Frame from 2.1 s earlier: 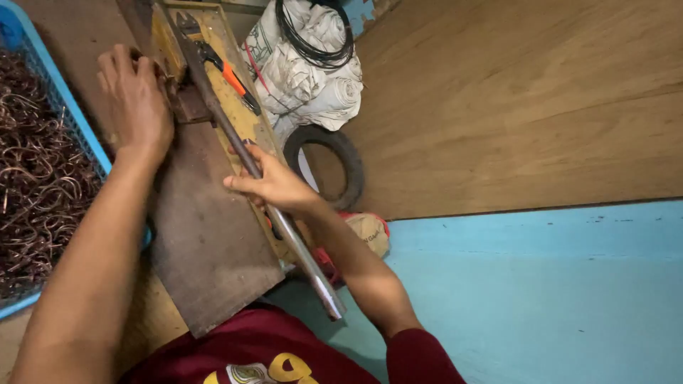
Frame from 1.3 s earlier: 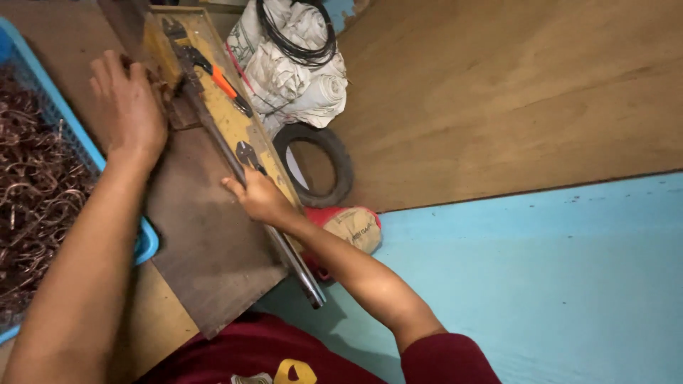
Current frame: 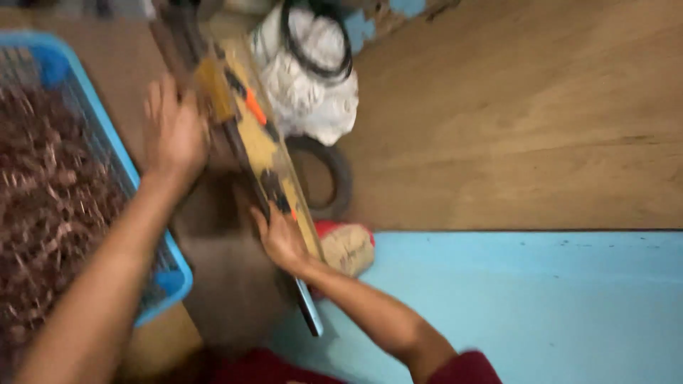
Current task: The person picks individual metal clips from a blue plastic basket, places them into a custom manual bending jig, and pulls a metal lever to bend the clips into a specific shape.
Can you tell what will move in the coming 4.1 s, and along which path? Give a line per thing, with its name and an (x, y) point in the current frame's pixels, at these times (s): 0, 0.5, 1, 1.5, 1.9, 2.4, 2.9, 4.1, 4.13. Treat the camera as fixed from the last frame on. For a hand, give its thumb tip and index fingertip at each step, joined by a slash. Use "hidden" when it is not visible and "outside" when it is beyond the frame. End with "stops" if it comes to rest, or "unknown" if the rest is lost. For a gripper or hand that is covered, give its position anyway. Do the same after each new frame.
long metal bending lever: (254, 188) (253, 184) (257, 192) (293, 203) (279, 199) (259, 196) (261, 201) stops
copper wire clip: hidden hidden hidden (222, 139) (227, 160) (177, 181) hidden hidden hidden
left hand: (200, 114)/(191, 109) (199, 120)/(192, 101) (201, 113)/(192, 112) (212, 139)/(212, 137) (213, 163)/(204, 161) (166, 184)/(163, 192) outside outside outside
right hand: (255, 208)/(265, 212) (256, 206)/(265, 211) (256, 211)/(262, 214) (284, 219)/(299, 233) (275, 219)/(281, 214) (254, 221)/(268, 203) (166, 278)/(159, 244) outside outside

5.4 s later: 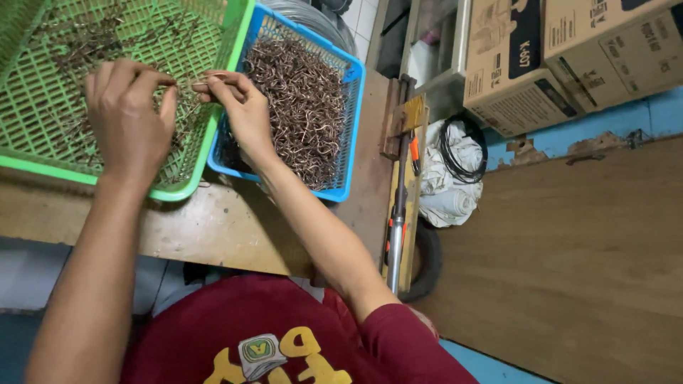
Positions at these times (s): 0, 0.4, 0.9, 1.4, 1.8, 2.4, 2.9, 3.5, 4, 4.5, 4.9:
long metal bending lever: (401, 181) (401, 181) (401, 181) (401, 181) (399, 192) (408, 191) (445, 178) (437, 176) (417, 187) (407, 189) (404, 192)
copper wire clip: (194, 83) (268, 96) (333, 116) (383, 137) (396, 140) (401, 140) (406, 139) (403, 133) stops
left hand: (176, 86)/(165, 79) (248, 98)/(247, 93) (322, 108)/(315, 108) (366, 126)/(362, 129) (383, 129)/(378, 133) (390, 131)/(383, 137) (393, 136)/(390, 135) (397, 129)/(397, 128) (403, 128)/(399, 125) (399, 127)/(398, 126) (397, 130)/(395, 127)
right hand: (212, 80)/(207, 75) (279, 96)/(279, 86) (339, 127)/(343, 117) (389, 160)/(408, 144) (403, 203)/(418, 195) (405, 193)/(400, 197) (440, 175)/(445, 188) (438, 177)/(431, 187) (417, 193)/(410, 195) (410, 196)/(402, 197) (397, 199)/(394, 206)

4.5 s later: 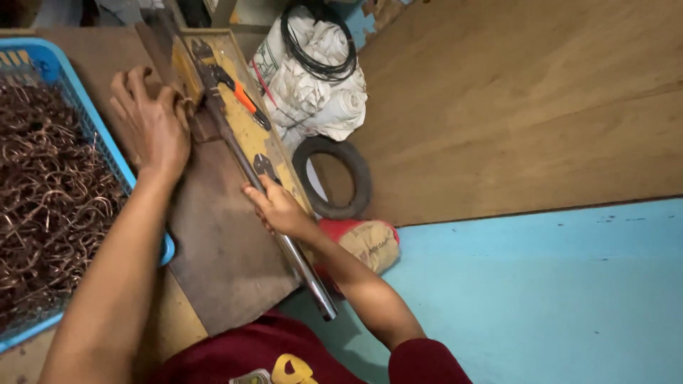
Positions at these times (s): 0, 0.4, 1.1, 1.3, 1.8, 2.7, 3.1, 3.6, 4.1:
long metal bending lever: (248, 169) (248, 172) (245, 167) (242, 168) (239, 170) (236, 165) (241, 173) (271, 179) (256, 191)
copper wire clip: (187, 100) (187, 102) (190, 99) (189, 96) hidden hidden hidden hidden (192, 143)
left hand: (179, 98)/(175, 99) (182, 101)/(175, 100) (185, 96)/(172, 98) (180, 94)/(164, 102) (181, 98)/(180, 94) (187, 104)/(184, 96) (190, 102)/(180, 92) (184, 115)/(184, 112) (181, 154)/(172, 154)
right hand: (247, 188)/(246, 185) (239, 194)/(246, 198) (248, 188)/(247, 196) (244, 187)/(245, 197) (240, 188)/(256, 187) (242, 190)/(255, 185) (242, 192)/(253, 187) (239, 187)/(256, 192) (238, 213)/(246, 197)

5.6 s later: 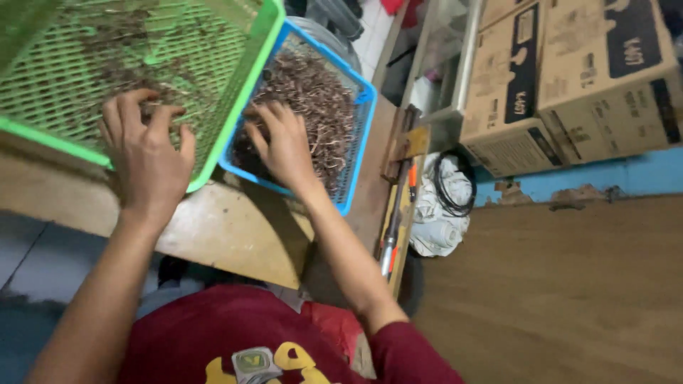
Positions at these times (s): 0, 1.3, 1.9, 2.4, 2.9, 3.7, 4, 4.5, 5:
long metal bending lever: (399, 197) (399, 197) (399, 197) (399, 197) (399, 197) (395, 211) (411, 209) (446, 203) (443, 202)
copper wire clip: hidden (192, 86) (191, 87) (171, 83) (258, 93) (401, 172) (396, 169) (412, 166) (407, 162)
left hand: (176, 121)/(177, 116) (170, 105)/(160, 86) (177, 95)/(170, 86) (161, 80)/(157, 82) (252, 88)/(249, 90) (389, 167)/(389, 162) (392, 167)/(390, 162) (403, 163)/(403, 157) (402, 157)/(400, 156)
right hand: (247, 126)/(246, 114) (217, 68)/(209, 65) (207, 77)/(197, 75) (183, 94)/(173, 74) (278, 98)/(269, 87) (382, 223)/(395, 220) (395, 219)/(398, 215) (438, 209)/(429, 201) (433, 210)/(425, 201)

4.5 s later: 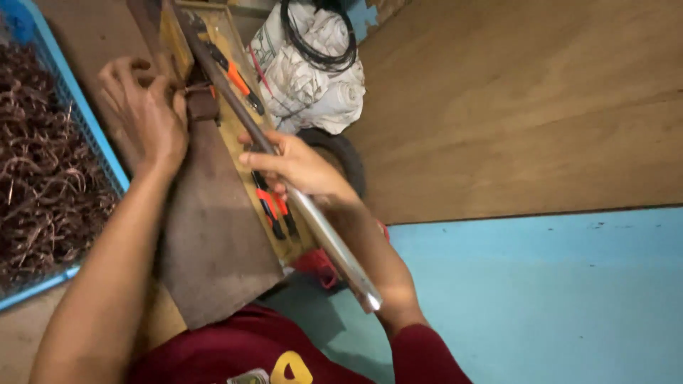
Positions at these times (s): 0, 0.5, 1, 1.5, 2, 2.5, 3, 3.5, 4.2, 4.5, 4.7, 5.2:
long metal bending lever: (256, 134) (252, 134) (253, 136) (252, 136) (246, 155) (235, 157) (235, 149) (231, 151) (227, 159) (229, 149) (232, 149) (232, 155)
copper wire clip: (197, 89) (193, 84) (190, 86) (186, 81) (172, 71) (171, 70) hidden hidden hidden hidden hidden hidden
left hand: (182, 93)/(171, 87) (179, 82)/(173, 83) (170, 85)/(167, 84) (165, 84)/(163, 79) (163, 68)/(167, 67) (167, 67)/(165, 66) (168, 67)/(155, 63) (164, 67)/(156, 60) (161, 83)/(154, 64) (167, 69)/(161, 53) (169, 70)/(164, 64) (164, 77)/(167, 70)
right hand: (243, 159)/(239, 142) (240, 163)/(234, 144) (240, 164)/(234, 144) (238, 165)/(234, 146) (228, 182)/(230, 163) (231, 175)/(236, 178) (229, 172)/(251, 186) (229, 171)/(243, 185) (226, 183)/(239, 200) (230, 173)/(242, 180) (230, 173)/(242, 182) (227, 173)/(244, 197)

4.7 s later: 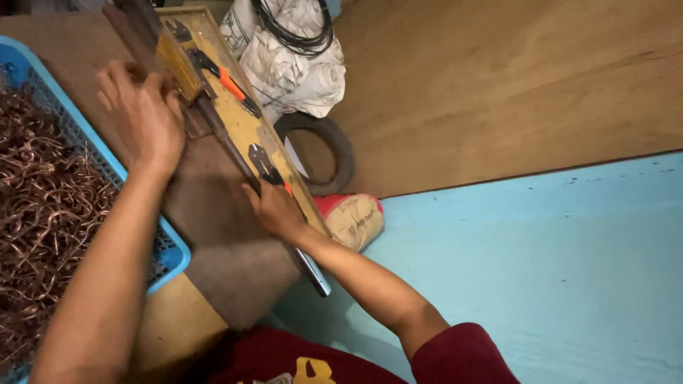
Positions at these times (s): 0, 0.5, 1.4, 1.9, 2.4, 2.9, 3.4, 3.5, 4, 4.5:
copper wire clip: hidden hidden (189, 138) (149, 205) hidden hidden hidden hidden hidden hidden
left hand: (171, 95)/(165, 89) (168, 103)/(169, 95) (171, 154)/(166, 162) (123, 226)/(116, 227) (29, 331)/(12, 330) outside outside outside outside outside
right hand: (244, 187)/(254, 192) (244, 188)/(260, 207) (245, 196)/(258, 191) (208, 206)/(205, 167) (107, 276)/(93, 257) outside outside outside outside outside

